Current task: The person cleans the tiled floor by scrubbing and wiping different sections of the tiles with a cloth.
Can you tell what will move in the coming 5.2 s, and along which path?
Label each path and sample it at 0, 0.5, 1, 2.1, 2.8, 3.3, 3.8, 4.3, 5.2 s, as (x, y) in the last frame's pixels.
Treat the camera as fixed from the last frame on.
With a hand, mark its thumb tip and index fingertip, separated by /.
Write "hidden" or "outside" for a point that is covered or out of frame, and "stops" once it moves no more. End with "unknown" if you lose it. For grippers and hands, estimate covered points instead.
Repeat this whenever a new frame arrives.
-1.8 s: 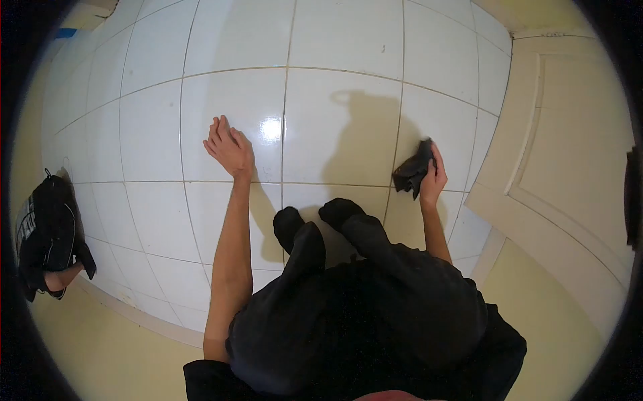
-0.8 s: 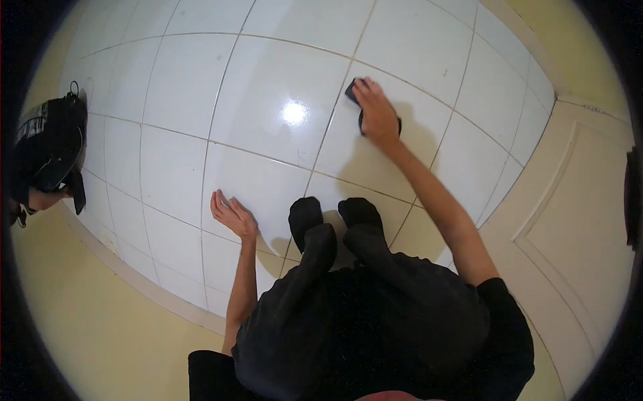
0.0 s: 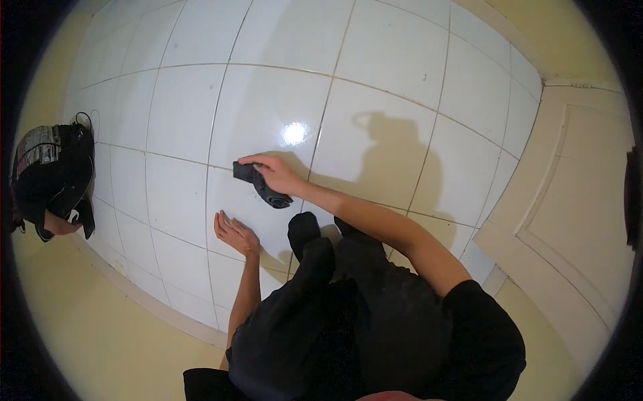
dark gray cloth: (261, 184) (444, 164) (421, 123) (237, 142) (328, 149) (410, 85) (230, 140) (304, 140) (249, 47)
right hand: (257, 168)/(241, 161) (458, 154)/(459, 138) (431, 123)/(426, 104) (225, 158)/(209, 150) (329, 144)/(317, 128) (412, 73)/(418, 61) (237, 151)/(227, 137) (311, 141)/(296, 124) (244, 44)/(241, 32)

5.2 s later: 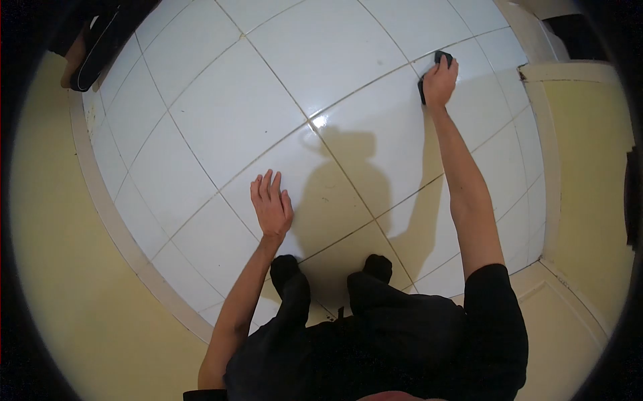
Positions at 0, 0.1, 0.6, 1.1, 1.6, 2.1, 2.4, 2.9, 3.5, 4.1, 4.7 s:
dark gray cloth: (435, 72) (424, 58) (357, 17) (286, 101) (368, 144) (391, 65) (344, 58) (304, 167) (449, 191) (434, 114) (354, 147)
right hand: (435, 65)/(443, 55) (426, 49)/(433, 40) (354, 5)/outside (299, 111)/(283, 102) (375, 151)/(367, 133) (391, 56)/(394, 42) (346, 58)/(339, 43) (313, 176)/(298, 168) (458, 181)/(461, 166) (438, 108)/(442, 94) (361, 157)/(350, 141)

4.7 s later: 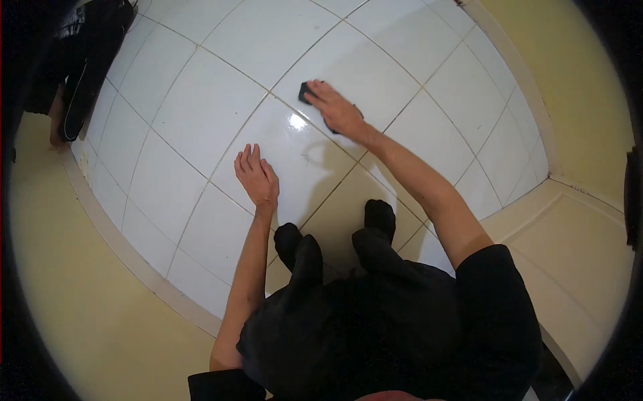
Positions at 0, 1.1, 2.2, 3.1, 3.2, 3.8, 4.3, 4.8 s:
dark gray cloth: (313, 99) (452, 148) (339, 142) (427, 139) (405, 128) (318, 135) (437, 150) (421, 144)
right hand: (323, 107)/(307, 95) (454, 144)/(459, 132) (344, 139)/(330, 122) (425, 148)/(426, 128) (403, 139)/(404, 117) (325, 146)/(311, 132) (440, 149)/(443, 132) (424, 152)/(425, 133)

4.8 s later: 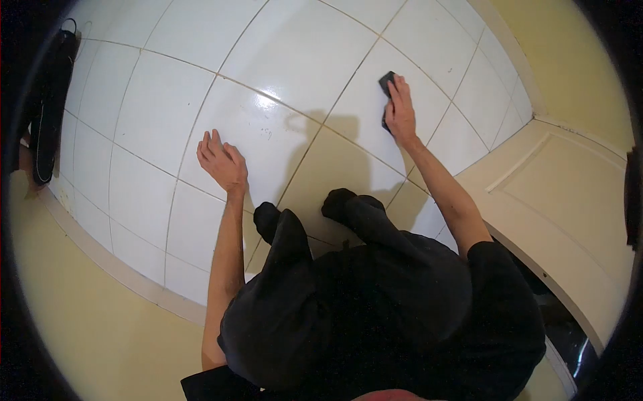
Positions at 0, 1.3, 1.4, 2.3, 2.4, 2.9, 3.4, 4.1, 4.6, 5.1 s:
dark gray cloth: (388, 94) (389, 129) (388, 120) (386, 160) (404, 198) (411, 212) (390, 206) (413, 252) (417, 226) (407, 180)
left hand: (225, 145)/(215, 131) (270, 143)/(280, 123) (269, 143)/(279, 122) (273, 145)/(282, 125) (273, 145)/(283, 126) (279, 152)/(289, 131) stops
right hand: (393, 102)/(390, 82) (390, 140)/(393, 120) (389, 133)/(391, 114) (381, 172)/(388, 154) (400, 207)/(411, 189) (418, 208)/(429, 199) (385, 220)/(390, 207) (414, 253)/(428, 247) (408, 235)/(420, 225) (395, 181)/(394, 168)

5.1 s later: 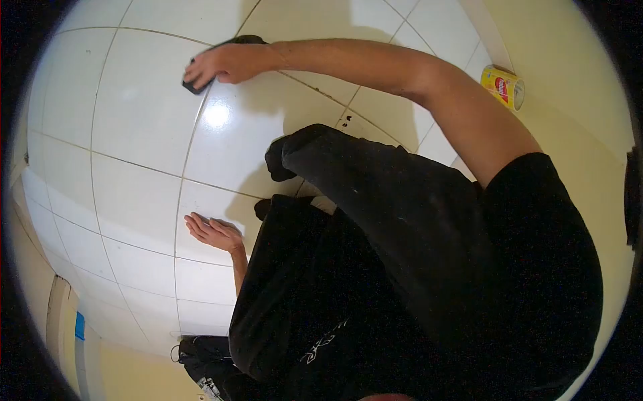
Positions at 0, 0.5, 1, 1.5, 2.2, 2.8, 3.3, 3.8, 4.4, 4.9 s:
dark gray cloth: (215, 60) (281, 80) (174, 31) (275, 90) (172, 77) (220, 69) (167, 41) (259, 38) (220, 34) (248, 33)
left hand: (211, 219)/(192, 212) (208, 222)/(191, 214) (208, 222)/(191, 214) (207, 223)/(191, 215) (207, 222)/(191, 215) (200, 186)/(179, 173) (172, 37)/(153, 21) (257, 56)/(260, 29) (229, 38)/(221, 16) (256, 51)/(252, 24)
right hand: (220, 78)/(197, 92) (309, 71)/(280, 80) (193, 14)/(161, 21) (292, 85)/(257, 99) (186, 73)/(162, 83) (223, 70)/(204, 51) (303, 22)/(291, 13) (382, 13)/outside stops

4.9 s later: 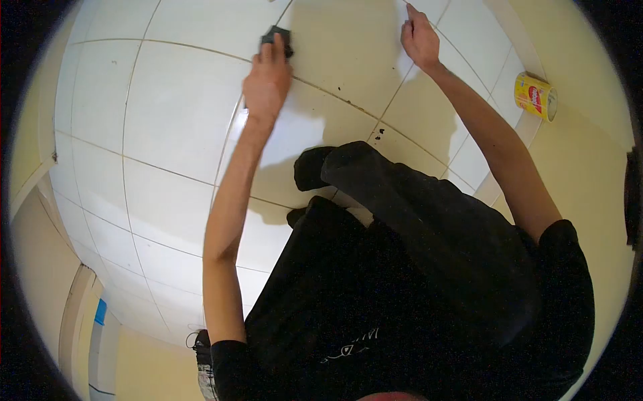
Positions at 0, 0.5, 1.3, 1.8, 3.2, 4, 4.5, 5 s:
dark gray cloth: (275, 46) (322, 56) (347, 55) (199, 30) (181, 30) (352, 54) (267, 39) (360, 63)
left hand: (285, 64)/(279, 37) (326, 69)/(316, 43) (342, 73)/(348, 48) (208, 25)/(192, 13) (186, 34)/(174, 24) (350, 72)/(345, 46) (276, 54)/(266, 34) (360, 75)/(358, 56)

